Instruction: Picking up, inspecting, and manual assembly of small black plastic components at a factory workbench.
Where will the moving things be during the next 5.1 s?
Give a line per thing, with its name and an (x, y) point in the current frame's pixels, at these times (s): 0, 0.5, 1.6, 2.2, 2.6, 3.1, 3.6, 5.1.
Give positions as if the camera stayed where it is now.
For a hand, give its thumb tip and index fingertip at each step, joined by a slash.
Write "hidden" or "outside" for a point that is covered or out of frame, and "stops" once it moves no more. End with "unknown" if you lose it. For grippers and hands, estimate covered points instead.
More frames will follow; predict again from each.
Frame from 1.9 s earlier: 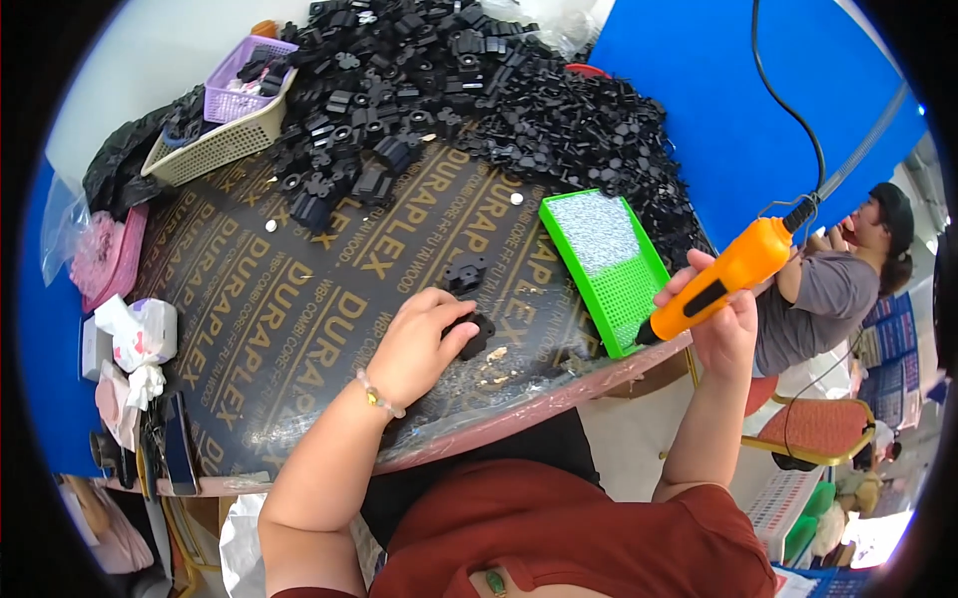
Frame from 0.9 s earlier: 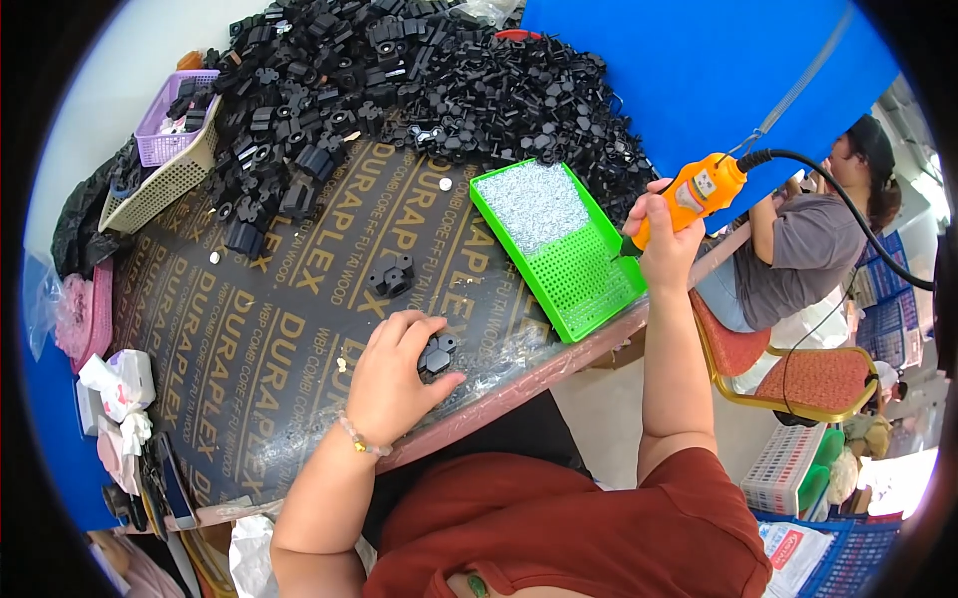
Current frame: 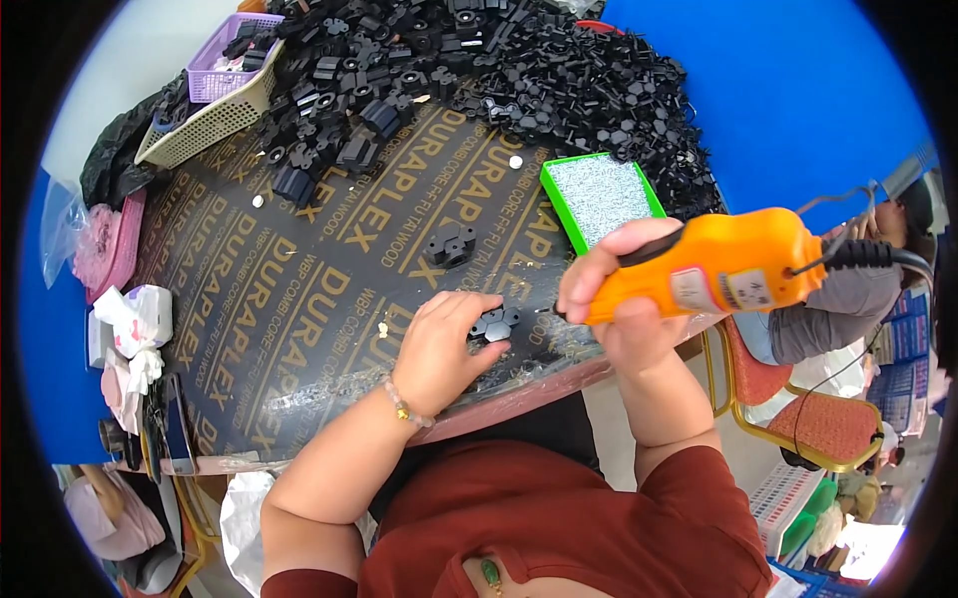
orange electric screwdriver: (696, 269) (622, 256) (633, 213) stops
black plastic housing: (494, 323) (499, 329) (426, 262) (359, 217) (338, 217) (341, 218) (348, 218) (346, 225)
black pronged plastic insert: hidden hidden hidden hidden (340, 183) (359, 207) (359, 212) (357, 220)
left hand: (498, 347)/(498, 302) (499, 349)/(497, 309) (386, 254)/(430, 234) (317, 222)/(354, 204) (307, 227)/(321, 204) (321, 227)/(323, 200) (324, 226)/(333, 201) (327, 226)/(331, 201)
right hand: (602, 312)/(614, 229) (539, 307)/(539, 250) (679, 238)/(810, 225) (536, 101)/(536, 99) (351, 200)/(347, 175) (365, 217)/(365, 190) (364, 222)/(359, 191) (356, 258)/(348, 200)

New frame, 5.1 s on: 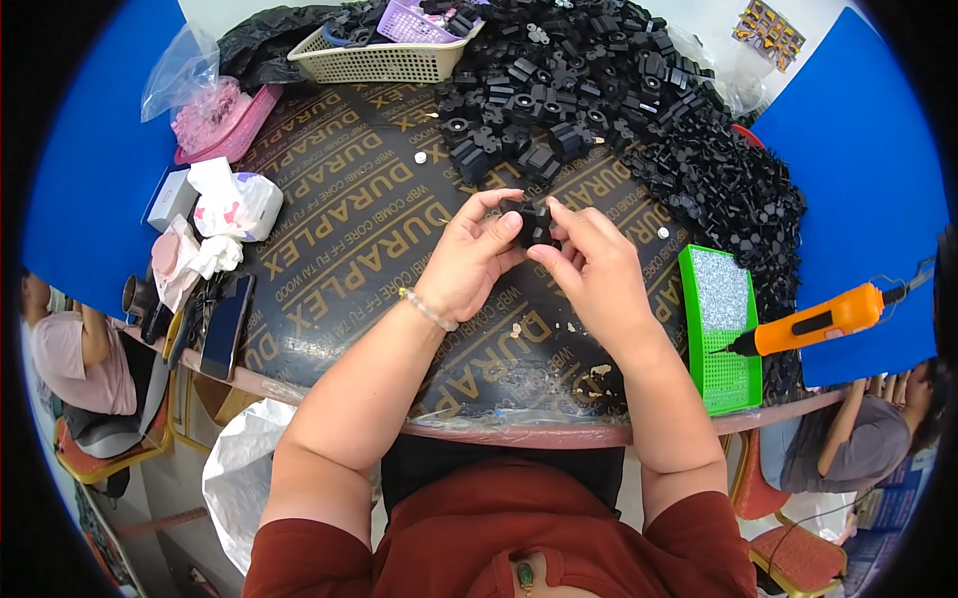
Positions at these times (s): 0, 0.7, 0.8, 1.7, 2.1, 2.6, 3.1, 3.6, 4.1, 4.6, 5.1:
black plastic housing: (527, 223) (521, 221) (525, 225) (449, 201) stops
black plastic housing: hidden hidden hidden (545, 219) (515, 226) (518, 232) (506, 232) (520, 223) (521, 231) (476, 204) (476, 204)
black plastic housing: (470, 160) (470, 160) (470, 160) (470, 160) (470, 160) (470, 160) (470, 160) (470, 160) (470, 160) (480, 146) (490, 207)
black pronged plastic insert: hidden hidden hidden hidden hidden (587, 201) (542, 204) (542, 227) hidden hidden hidden
left hand: (516, 216)/(520, 195) (516, 222)/(508, 195) (519, 224)/(513, 197) (525, 262)/(519, 201) (522, 229)/(522, 207) (506, 222)/(518, 213) (498, 211)/(514, 200) (512, 214)/(519, 192) (495, 219)/(495, 180) (445, 204)/(437, 161) (499, 214)/(483, 164)
right hand: (534, 256)/(549, 204) (539, 253)/(550, 199) (536, 258)/(543, 203) (537, 234)/(548, 192) (672, 195)/(675, 192) (586, 202)/(595, 196) (546, 229)/(552, 198) (526, 244)/(537, 211) (529, 244)/(525, 202) (468, 163)/(481, 139) (579, 144)/(583, 139)

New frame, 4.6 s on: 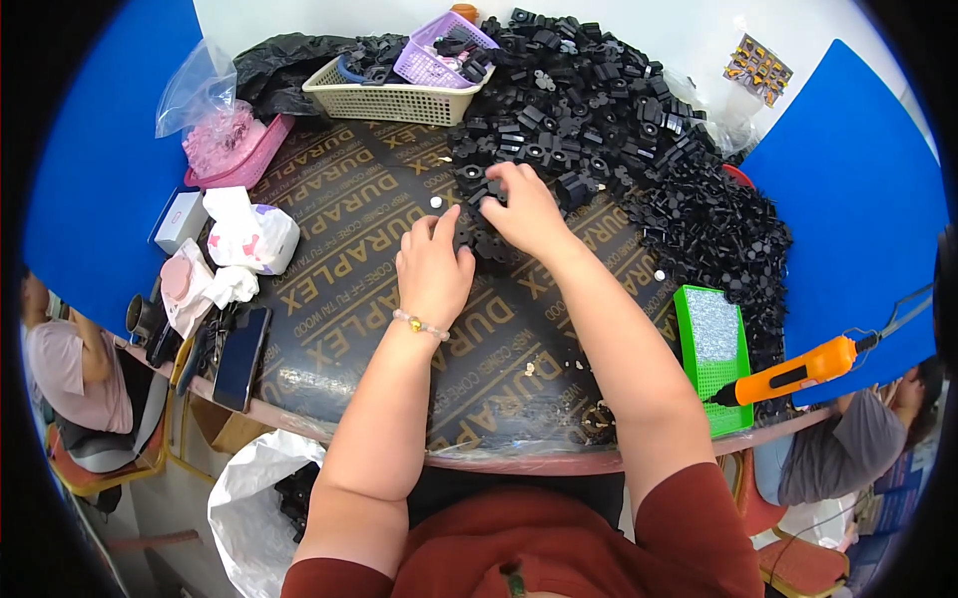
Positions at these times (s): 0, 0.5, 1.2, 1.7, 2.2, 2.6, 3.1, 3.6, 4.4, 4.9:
black plastic housing: (489, 194) (504, 255) (540, 302) (555, 301) (549, 293) (534, 291) (552, 302) (549, 310) (511, 264) (498, 245)
black plastic housing: (545, 211) (545, 211) (545, 211) (545, 211) (545, 211) (545, 211) (545, 211) (545, 211) (545, 211) (536, 231)
black pronged plastic insert: hidden hidden (605, 305) (587, 274) (590, 270) (583, 278) (576, 295) (557, 309) hidden hidden
left hand: (458, 249)/(450, 209) (512, 262)/(496, 214) (527, 287)/(549, 285) (547, 302)/(547, 276) (535, 292)/(545, 263) (514, 280)/(537, 259) (526, 283)/(549, 277) (530, 285)/(554, 286) (488, 261)/(483, 225) (494, 256)/(492, 218)
right hand: (479, 210)/(490, 187) (581, 193)/(584, 187) (609, 310)/(607, 296) (586, 286)/(598, 280) (583, 292)/(591, 261) (586, 297)/(590, 263) (581, 314)/(583, 289) (573, 327)/(568, 316) (516, 280)/(520, 246) (536, 244)/(537, 218)

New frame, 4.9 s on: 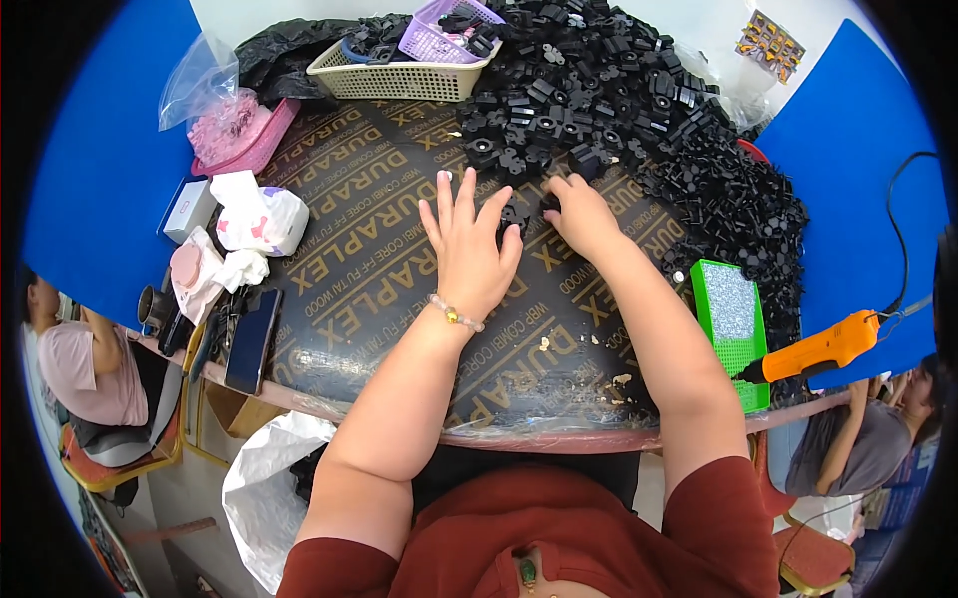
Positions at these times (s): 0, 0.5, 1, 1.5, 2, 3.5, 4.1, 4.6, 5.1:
black plastic housing: (551, 205) (601, 286) (596, 286) (598, 286) (595, 276) (574, 256) (570, 253) (577, 263) (587, 266)
black pronged plastic insert: hidden hidden hidden hidden hidden (639, 244) (606, 255) (592, 271) (605, 265)
white and pink tissue pack: (263, 218) (263, 218) (240, 197) (173, 232) stops
left hand: (509, 229)/(506, 191) (433, 182)/(405, 138) (233, 200)/(236, 197) (177, 251)/(167, 238) (574, 269)/(549, 208) (562, 242)/(568, 229) (556, 230)/(567, 224) (571, 253)/(573, 230) (579, 258)/(584, 232)
right hand: (551, 218)/(552, 192) (598, 308)/(594, 271) (595, 305)/(591, 267) (597, 303)/(592, 264) (577, 301)/(582, 235) (640, 259)/(632, 219) (616, 269)/(609, 252) (592, 291)/(588, 265) (604, 281)/(610, 253)

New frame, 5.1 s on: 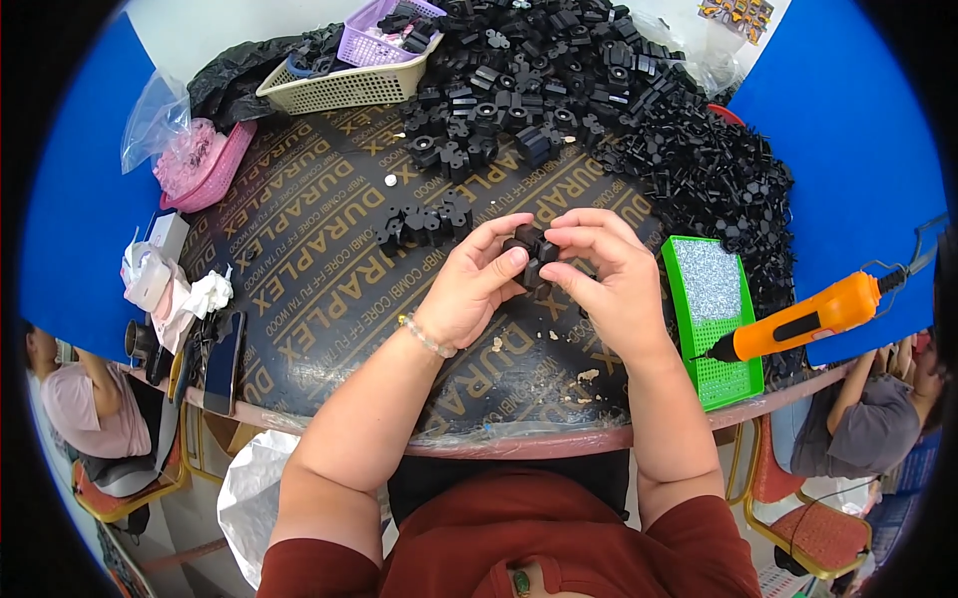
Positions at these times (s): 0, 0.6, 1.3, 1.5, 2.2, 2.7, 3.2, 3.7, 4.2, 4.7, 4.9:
black plastic housing: (528, 256) (527, 254) (530, 254) (530, 252) (541, 239) (487, 212) (487, 199) stops
black plastic housing: (534, 145) (534, 145) (534, 145) (534, 145) (534, 145) (534, 145) (535, 152) (560, 188) (504, 237) (519, 266) (516, 263)
black pronged plastic insert: (548, 253) (554, 254) (554, 258) (558, 252) (557, 234) hidden hidden hidden hidden hidden hidden
black pronged plastic insert: hidden hidden hidden hidden hidden hidden hidden hidden hidden (597, 244) (589, 225)
left hand: (521, 248)/(530, 219) (519, 256)/(528, 218) (526, 260)/(531, 212) (544, 285)/(531, 203) (529, 313)/(507, 213) (239, 369)/(210, 347) (242, 364)/(210, 332) (493, 327)/(475, 243) (512, 231)/(518, 220) (518, 254)/(522, 237) (507, 256)/(509, 230)
right hand: (549, 270)/(553, 239) (557, 267)/(557, 245) (559, 275)/(559, 250) (560, 270)/(564, 249) (555, 257)/(553, 205) (500, 232)/(489, 226) (536, 171)/(539, 149) (561, 209)/(556, 166) (556, 299)/(563, 216) (597, 257)/(594, 252) (596, 231)/(588, 222)

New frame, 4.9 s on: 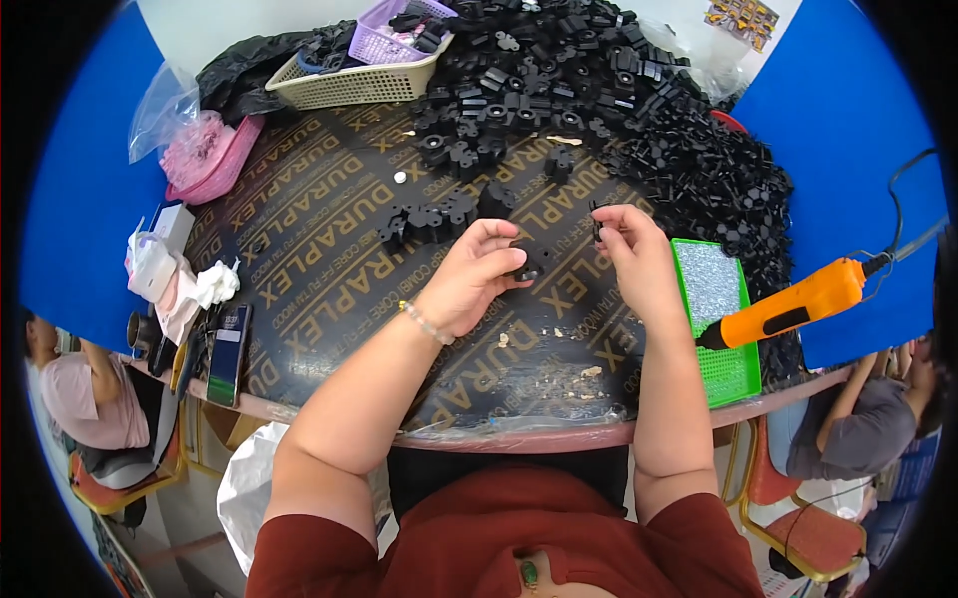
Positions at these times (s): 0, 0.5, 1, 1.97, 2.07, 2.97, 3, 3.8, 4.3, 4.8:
black plastic housing: (527, 260) (539, 266) (537, 242) (524, 254) (524, 246) (510, 233) (509, 233) (537, 266) (526, 200) hidden
black plastic housing: (558, 164) (558, 164) (558, 164) (558, 164) (558, 164) (558, 164) (558, 164) (558, 164) (558, 164) (542, 145)
black pronged plastic insert: (597, 226) (568, 225) (569, 227) (561, 228) (559, 228) (542, 241) (541, 241) (555, 261) hidden hidden
left hand: (518, 253)/(520, 227) (537, 263)/(539, 247) (529, 257)/(520, 218) (519, 250)/(530, 215) (523, 256)/(527, 213) (520, 254)/(507, 197) (521, 255)/(507, 198) (542, 288)/(529, 196) (464, 234)/(446, 181) (427, 225)/(438, 166)
right hand: (604, 232)/(596, 223) (577, 249)/(577, 235) (585, 237)/(579, 222) (579, 242)/(569, 227) (581, 241)/(570, 226) (560, 253)/(549, 246) (561, 253)/(549, 246) (544, 269)/(547, 236) (515, 226)/(534, 175) (525, 168)/(537, 130)

